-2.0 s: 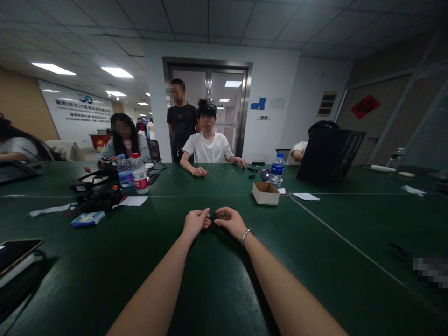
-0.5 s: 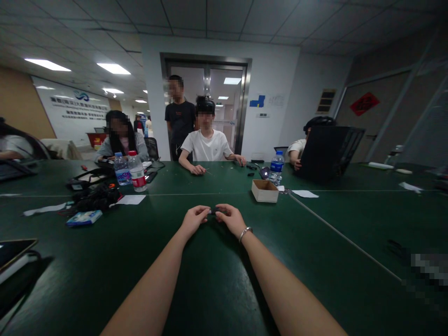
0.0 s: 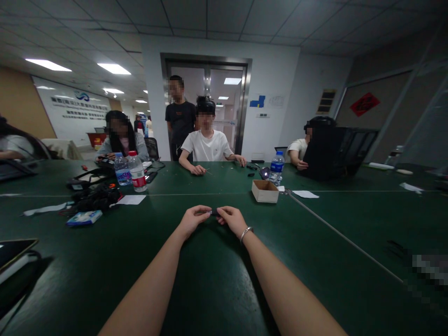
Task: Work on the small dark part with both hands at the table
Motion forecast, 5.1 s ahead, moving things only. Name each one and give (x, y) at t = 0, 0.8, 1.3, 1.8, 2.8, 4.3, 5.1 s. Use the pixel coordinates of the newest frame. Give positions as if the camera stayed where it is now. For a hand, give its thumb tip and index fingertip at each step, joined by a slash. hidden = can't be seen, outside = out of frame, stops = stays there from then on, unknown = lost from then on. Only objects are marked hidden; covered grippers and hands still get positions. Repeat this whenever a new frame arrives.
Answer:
left hand: (211, 214)/(211, 210) (209, 206)/(208, 215) (209, 204)/(207, 214) (208, 204)/(207, 214) (208, 205)/(208, 209) (210, 210)/(207, 205) (212, 212)/(208, 208)

